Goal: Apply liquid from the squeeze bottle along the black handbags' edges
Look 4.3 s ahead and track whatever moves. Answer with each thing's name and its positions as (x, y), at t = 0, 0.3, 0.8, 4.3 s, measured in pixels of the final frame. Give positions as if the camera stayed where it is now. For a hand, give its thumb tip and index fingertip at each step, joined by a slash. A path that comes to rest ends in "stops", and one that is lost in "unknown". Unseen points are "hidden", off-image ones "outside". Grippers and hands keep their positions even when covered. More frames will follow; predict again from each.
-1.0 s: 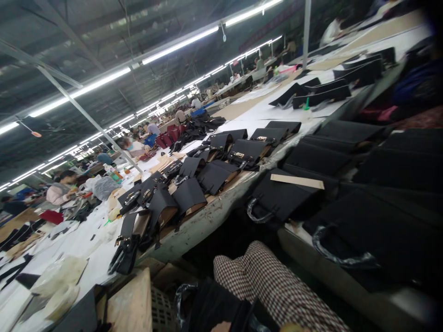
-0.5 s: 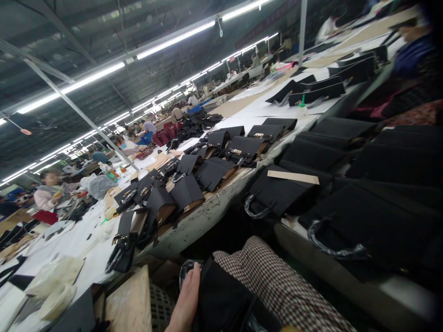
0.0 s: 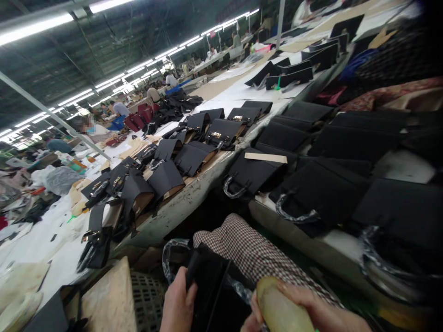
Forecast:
squeeze bottle with green nozzle: hidden (274, 241) (254, 269) (240, 251)
black handbag with wrapped handles: (215, 293) (205, 298) (218, 315) (195, 322)
left hand: (190, 283)/(194, 276) (183, 275)/(176, 267) (219, 311)/(201, 282) (184, 288)/(184, 273)

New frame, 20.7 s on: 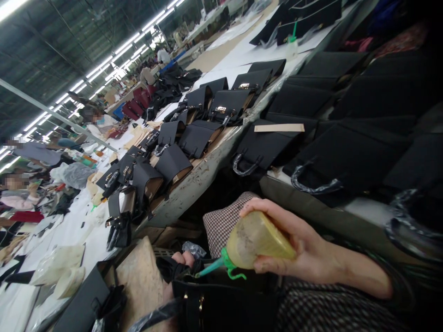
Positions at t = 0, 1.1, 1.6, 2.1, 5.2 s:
squeeze bottle with green nozzle: (256, 243) (261, 214) (252, 215) (253, 215) (272, 220)
right hand: (254, 269)/(243, 216) (257, 227)/(252, 202) (248, 230)/(244, 203) (250, 229)/(247, 203) (266, 224)/(266, 213)

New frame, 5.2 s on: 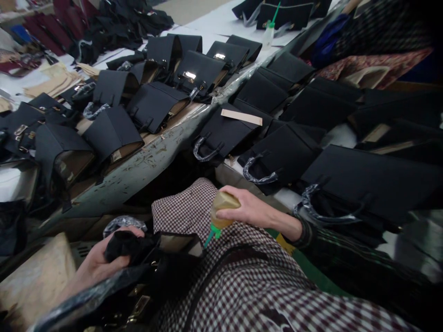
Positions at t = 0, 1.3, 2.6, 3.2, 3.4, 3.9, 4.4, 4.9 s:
squeeze bottle with green nozzle: (223, 210) (198, 202) (212, 212) (215, 228) (217, 237) (218, 230) (221, 229) (215, 218)
black handbag with wrapped handles: hidden (157, 270) (163, 277) (162, 276) (161, 277) (163, 276) (163, 276) (165, 272)
right hand: (217, 215)/(218, 203) (193, 210)/(194, 195) (204, 213)/(209, 207) (208, 230)/(212, 224) (211, 236)/(212, 231) (210, 233)/(213, 223) (212, 232)/(215, 222) (208, 222)/(211, 211)

